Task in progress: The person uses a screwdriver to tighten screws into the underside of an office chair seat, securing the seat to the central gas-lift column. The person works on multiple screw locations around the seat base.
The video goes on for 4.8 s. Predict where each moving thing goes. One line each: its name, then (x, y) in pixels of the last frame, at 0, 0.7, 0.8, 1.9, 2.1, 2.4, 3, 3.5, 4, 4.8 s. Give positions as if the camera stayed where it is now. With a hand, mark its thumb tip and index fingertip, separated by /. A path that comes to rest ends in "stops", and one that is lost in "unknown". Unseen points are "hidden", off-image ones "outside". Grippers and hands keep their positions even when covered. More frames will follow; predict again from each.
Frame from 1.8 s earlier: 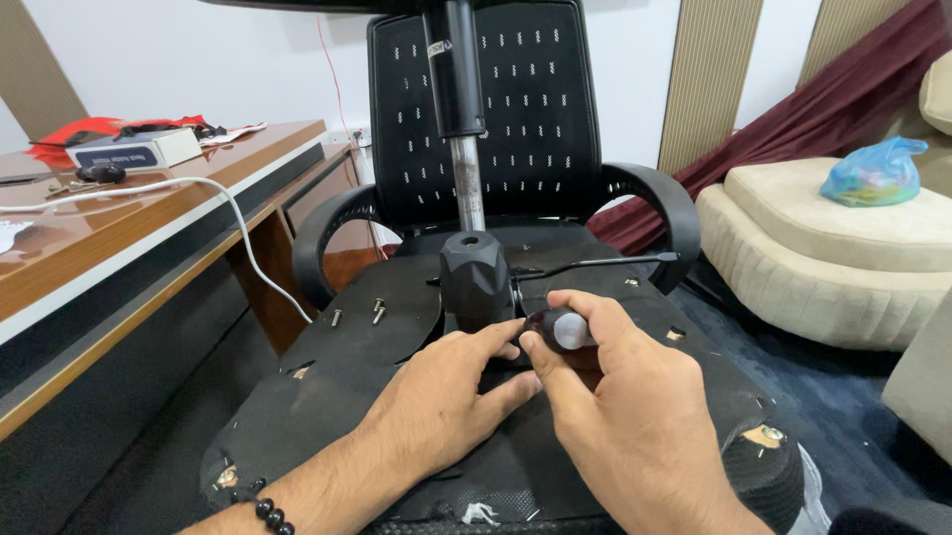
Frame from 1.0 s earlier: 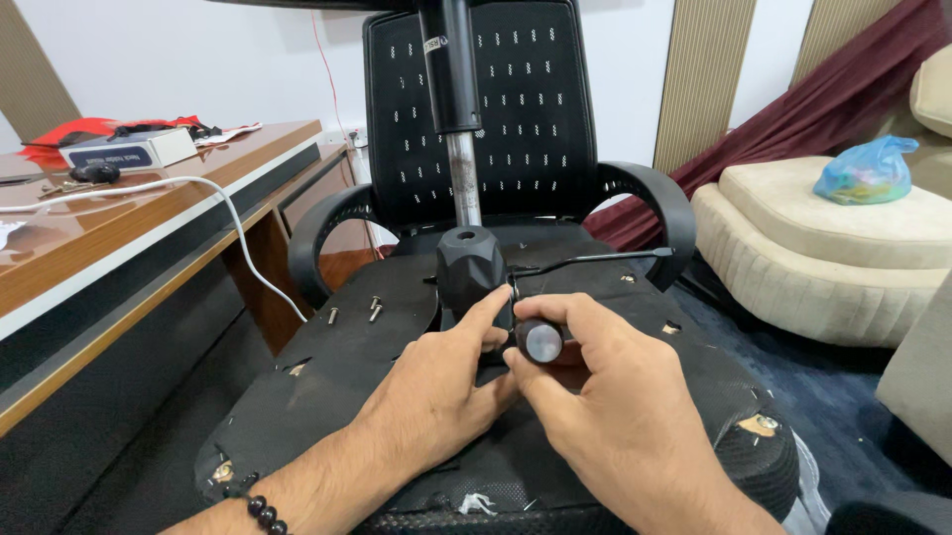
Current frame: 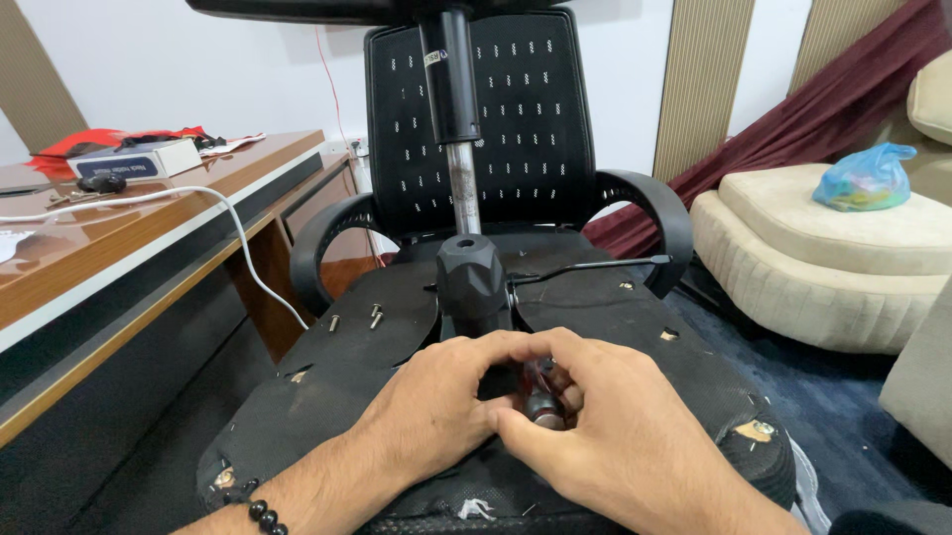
red and black screwdriver: (541, 398) (579, 362) (532, 361) (538, 367) (530, 376) (520, 375) (527, 378) (556, 380) (544, 371) (531, 376)
left hand: (527, 403)/(545, 349) (525, 389)/(547, 332) (525, 381)/(534, 317) (506, 329)/(519, 384) (504, 322)/(507, 368) (505, 309)/(503, 373) (519, 319)/(506, 390) (531, 330)/(517, 383) (518, 330)/(524, 376) (509, 324)/(514, 389)
right hand: (506, 417)/(522, 377) (544, 351)/(556, 381) (529, 339)/(519, 381) (541, 343)/(520, 375) (522, 333)/(518, 377) (520, 341)/(498, 380) (507, 319)/(505, 366) (546, 328)/(522, 349) (555, 343)/(506, 367) (501, 322)/(510, 371)

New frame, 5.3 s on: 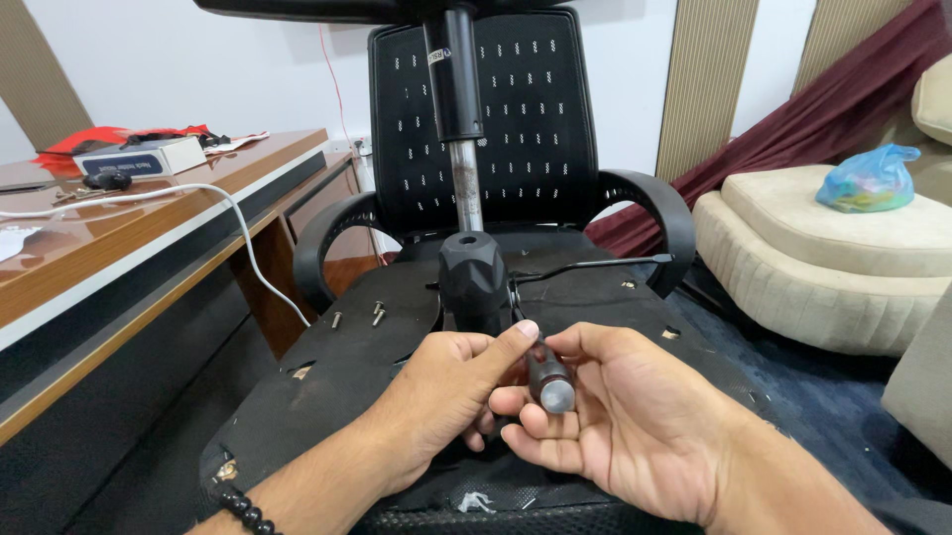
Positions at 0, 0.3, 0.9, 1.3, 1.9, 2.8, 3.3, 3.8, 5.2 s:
red and black screwdriver: (549, 377) (551, 372) (532, 383) (524, 373) (530, 378) (522, 382) (540, 370) (543, 367) (559, 369)
right hand: (553, 338)/(516, 374) (531, 319)/(521, 381) (541, 345)/(538, 378) (549, 344)/(526, 371) (544, 339)/(521, 377) (515, 329)/(503, 383) (541, 328)/(528, 380) (545, 330)/(523, 359) (553, 337)/(515, 382)

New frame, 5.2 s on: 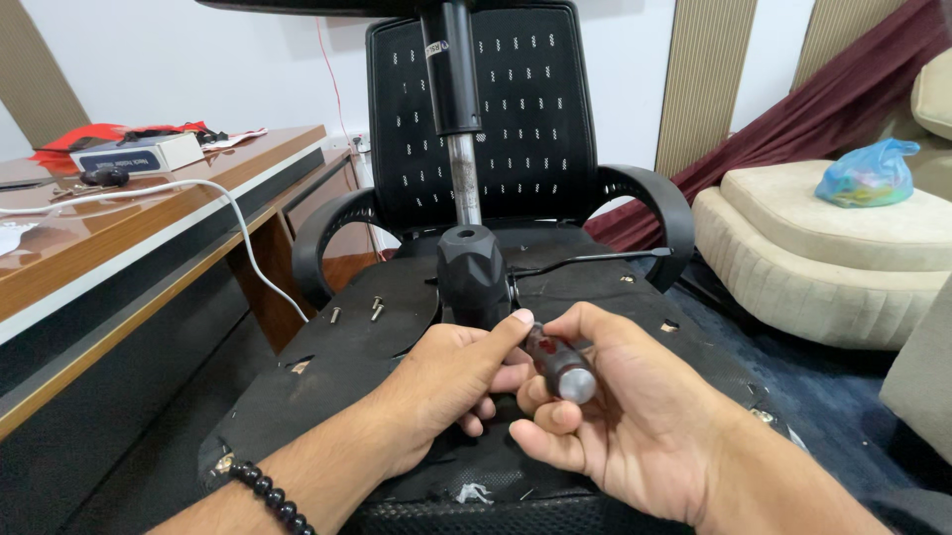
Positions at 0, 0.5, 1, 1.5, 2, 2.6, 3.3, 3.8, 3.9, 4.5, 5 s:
red and black screwdriver: (556, 363) (571, 377) (565, 291) (573, 285) (473, 384) (495, 267) (596, 323) (573, 316) (569, 317) (514, 293) (446, 259)
black office chair seat with mounting plate: (491, 374) (491, 374) (491, 374) (491, 374) (491, 374) (491, 374) (491, 374) (491, 374) (490, 375) (472, 366) (480, 364)
left hand: (521, 317)/(527, 383) (490, 303)/(521, 359) (471, 301)/(471, 345) (415, 331)/(426, 328) (460, 390)/(473, 360) (476, 350)/(487, 348) (440, 448)/(479, 408) (350, 410)/(339, 386) (305, 385)/(298, 377) (271, 373)/(270, 421) (370, 329)/(359, 290)
right hand: (551, 330)/(513, 376) (579, 348)/(485, 407) (583, 271)/(554, 273) (531, 283)/(532, 305) (441, 406)/(441, 358) (462, 308)/(492, 307) (574, 321)/(563, 331) (549, 324)/(538, 318) (545, 321)/(534, 326) (492, 273)/(484, 307) (405, 275)/(414, 262)

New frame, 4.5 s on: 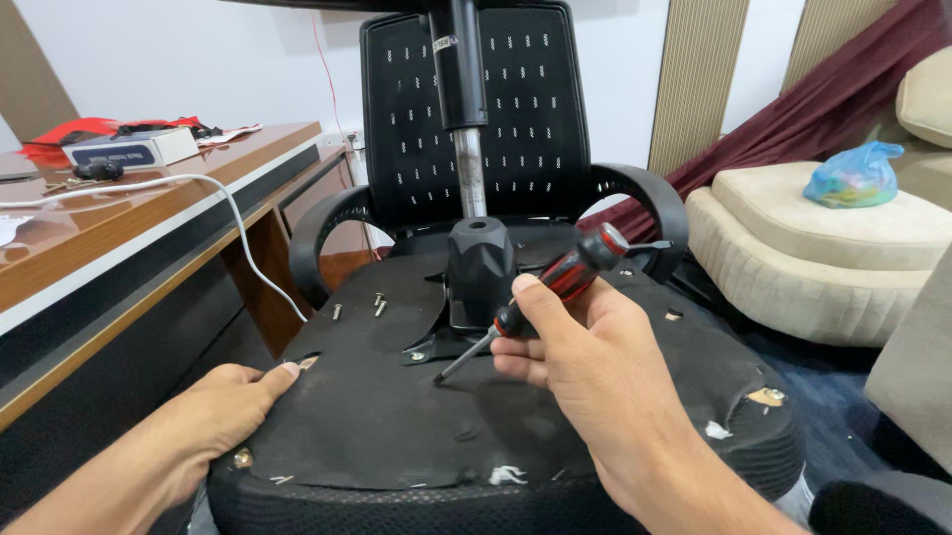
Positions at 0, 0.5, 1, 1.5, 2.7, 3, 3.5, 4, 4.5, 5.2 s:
red and black screwdriver: (544, 293) (475, 258) (465, 278) (427, 291) (402, 271) (374, 271) (360, 261) (310, 255) (330, 250) (271, 248)
silver screw: (381, 308) (381, 308) (346, 315) (307, 323) (325, 371) (314, 373) (324, 370) hidden hidden hidden
left hand: (284, 374)/(282, 423) (385, 329)/(370, 289) (383, 353)/(384, 344) (293, 326)/(298, 294) (312, 377)/(315, 337) (301, 378)/(317, 338) (319, 370)/(323, 364) (328, 353)/(322, 352) (342, 358)/(338, 349) (332, 370)/(323, 363)
right hand: (525, 272)/(513, 307) (435, 275)/(441, 261) (428, 296)/(432, 286) (399, 298)/(401, 300) (375, 273)/(377, 282) (342, 274)/(351, 282) (326, 275)/(345, 282) (288, 283)/(305, 253) (302, 270)/(312, 255) (260, 264)/(252, 196)

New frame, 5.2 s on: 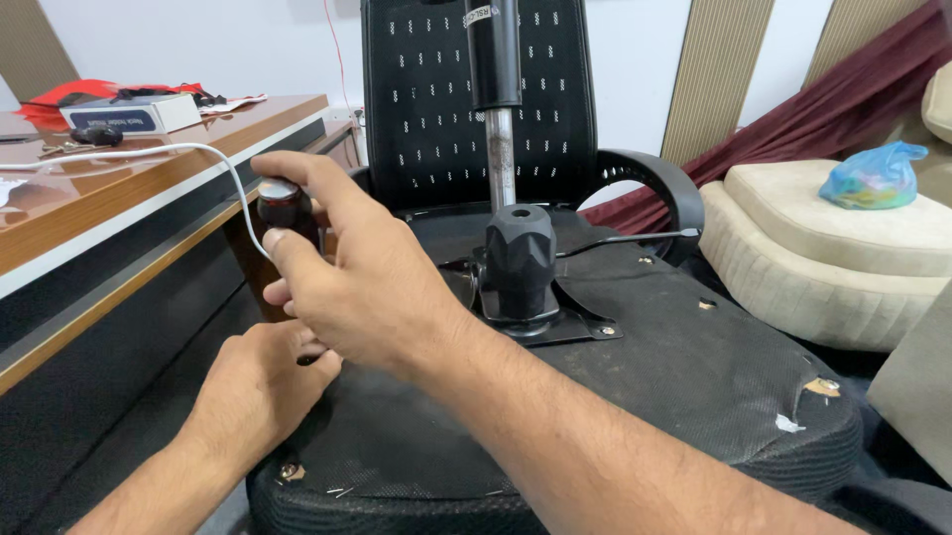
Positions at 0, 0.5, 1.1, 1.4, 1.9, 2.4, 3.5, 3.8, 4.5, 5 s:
red and black screwdriver: (289, 226) (337, 209) (374, 232) (373, 243) (324, 213) (292, 212) (322, 213) (295, 210) (302, 229) (314, 230)
left hand: (343, 356)/(333, 348) (294, 360)/(322, 327) (292, 362)/(318, 340) (329, 357)/(326, 334) (339, 361)/(331, 353) (334, 357)/(322, 357) (346, 351)/(333, 351) (343, 346)/(328, 360) (325, 342)/(316, 356) (321, 352)/(304, 375)
right hand: (278, 243)/(269, 167) (323, 202)/(322, 143) (375, 194)/(384, 141) (370, 206)/(399, 179) (299, 202)/(328, 166) (273, 223)/(287, 147) (298, 217)/(334, 167) (267, 223)/(307, 168) (266, 237)/(289, 181) (290, 248)/(325, 187)

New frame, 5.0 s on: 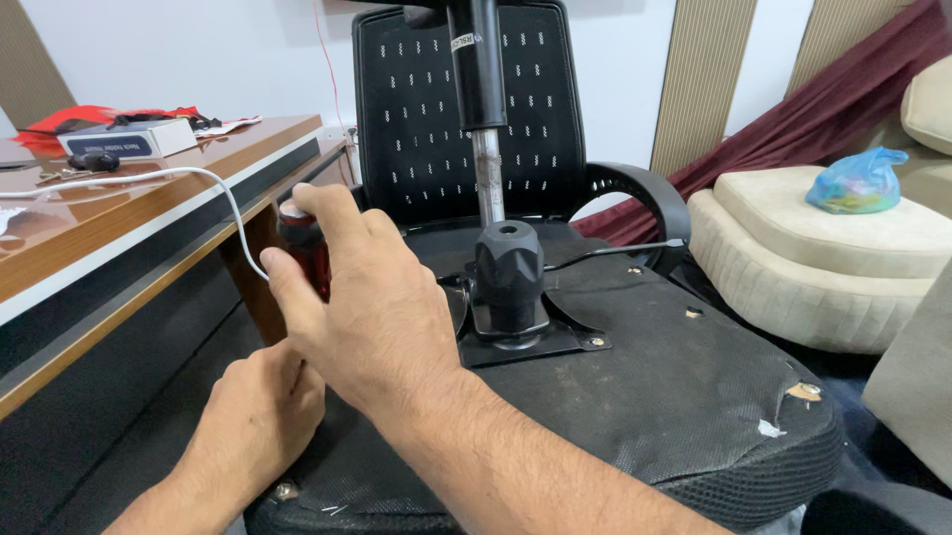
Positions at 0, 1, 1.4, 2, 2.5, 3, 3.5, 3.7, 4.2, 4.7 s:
red and black screwdriver: (306, 253) (460, 179) (535, 274) (552, 270) (668, 245) (706, 300) (681, 337) (669, 372) (663, 451) (793, 243)
black office chair seat with mounting plate: (527, 372) (527, 372) (527, 372) (527, 372) (527, 372) (519, 371) (513, 375) (480, 377) (466, 397) (468, 392)
silver screw: hidden (348, 318) (348, 318) (363, 335) hidden hidden hidden hidden hidden hidden
left hand: (316, 371)/(299, 394) (348, 366)/(339, 345) (376, 335)/(370, 319) (351, 347)/(350, 323) (370, 346)/(381, 312) (474, 358)/(489, 347) (518, 320)/(474, 329) (517, 300)/(433, 288) (496, 309)/(455, 321) (626, 344)/(619, 370)
right hand: (283, 271)/(316, 211) (422, 189)/(458, 158) (498, 278)/(533, 240) (515, 271)/(544, 243) (646, 227)/(689, 221) (692, 228)/(678, 257) (687, 267)/(689, 312) (662, 284)/(670, 339) (637, 351)/(643, 378) (830, 167)/(790, 209)

